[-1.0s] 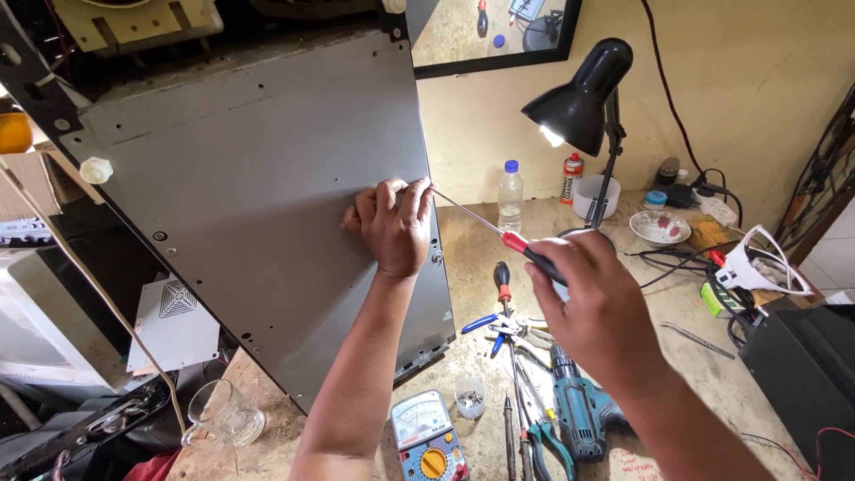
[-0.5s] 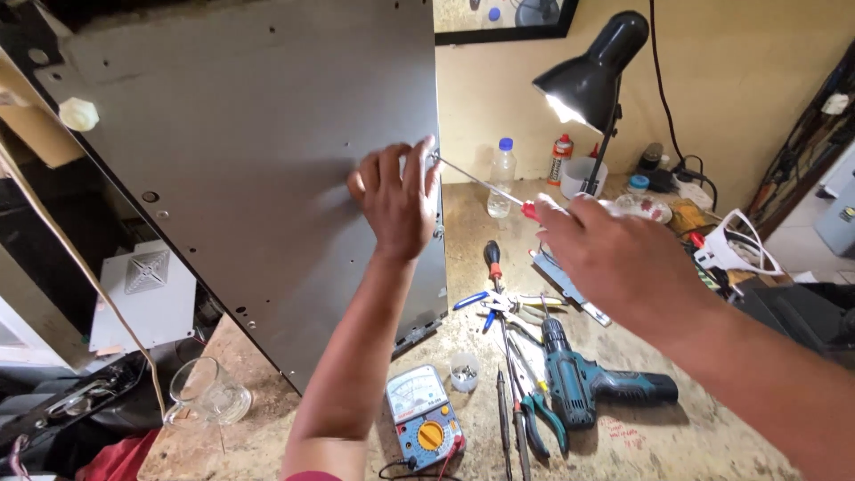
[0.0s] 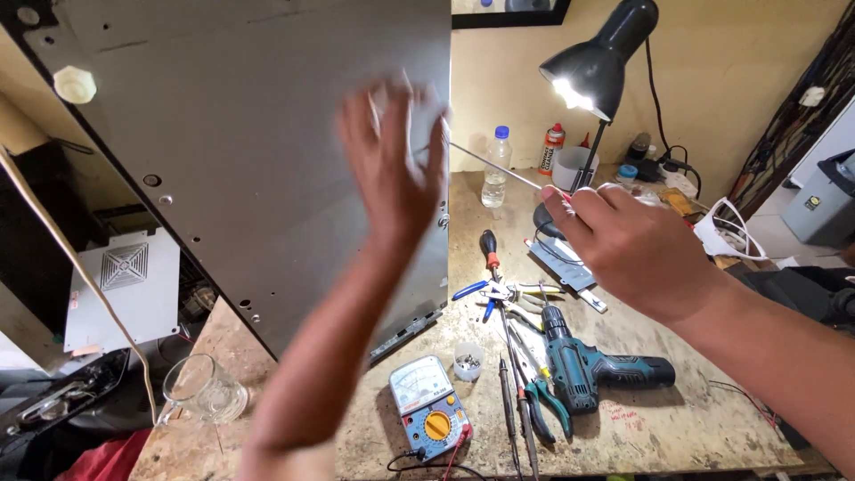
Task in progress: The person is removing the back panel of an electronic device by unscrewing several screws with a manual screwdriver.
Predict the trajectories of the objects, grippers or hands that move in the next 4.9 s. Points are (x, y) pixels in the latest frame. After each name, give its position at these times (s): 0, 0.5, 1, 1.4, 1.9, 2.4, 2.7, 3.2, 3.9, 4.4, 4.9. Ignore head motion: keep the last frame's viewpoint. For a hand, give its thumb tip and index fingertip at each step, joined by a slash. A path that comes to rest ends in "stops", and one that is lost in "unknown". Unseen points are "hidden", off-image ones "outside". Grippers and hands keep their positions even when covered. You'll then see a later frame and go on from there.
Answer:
long screwdriver with red and black handle: (550, 194) (539, 202) (538, 207) (542, 211) (542, 203) (556, 199) (551, 202) (546, 204) (546, 192) stops
left hand: (442, 113)/(429, 98) (477, 157)/(484, 159) (473, 156)/(461, 143) (471, 160)/(462, 143) (471, 157)/(461, 142) (472, 156)/(459, 143) (423, 190)/(403, 183) (396, 188)/(340, 176) (430, 98)/(413, 33) (429, 77)/(419, 11) (388, 71)/outside
right hand: (593, 213)/(550, 195) (549, 220)/(548, 217) (546, 229)/(545, 206) (563, 228)/(537, 220) (556, 223)/(544, 203) (565, 215)/(569, 192) (560, 219)/(564, 199) (548, 221)/(553, 206) (581, 206)/(560, 196) (570, 195)/(568, 195) (560, 194)/(569, 203)

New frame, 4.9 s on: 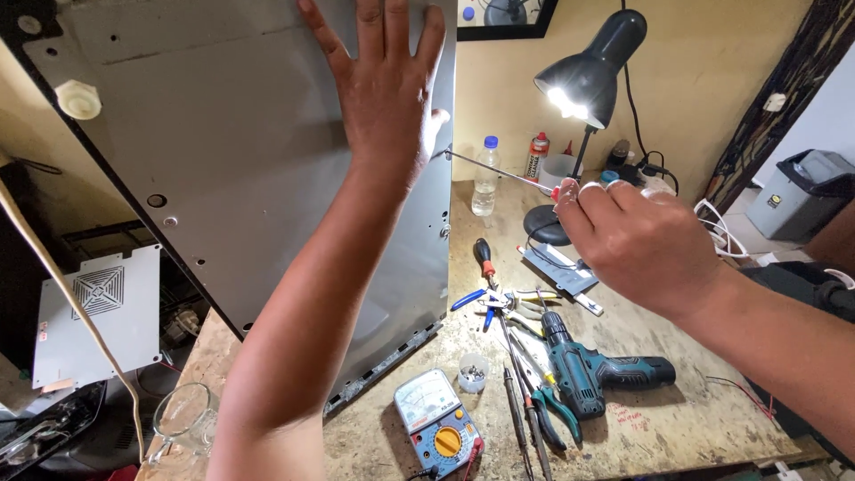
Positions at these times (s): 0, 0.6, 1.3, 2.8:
long screwdriver with red and black handle: (554, 194) (557, 207) (559, 210) (532, 273)
left hand: (388, 81)/(432, 8) (378, 81)/outside (376, 78)/outside (453, 154)/(450, 91)
right hand: (569, 201)/(579, 210) (565, 215)/(568, 204) (555, 228)/(564, 210) (531, 273)/(530, 271)

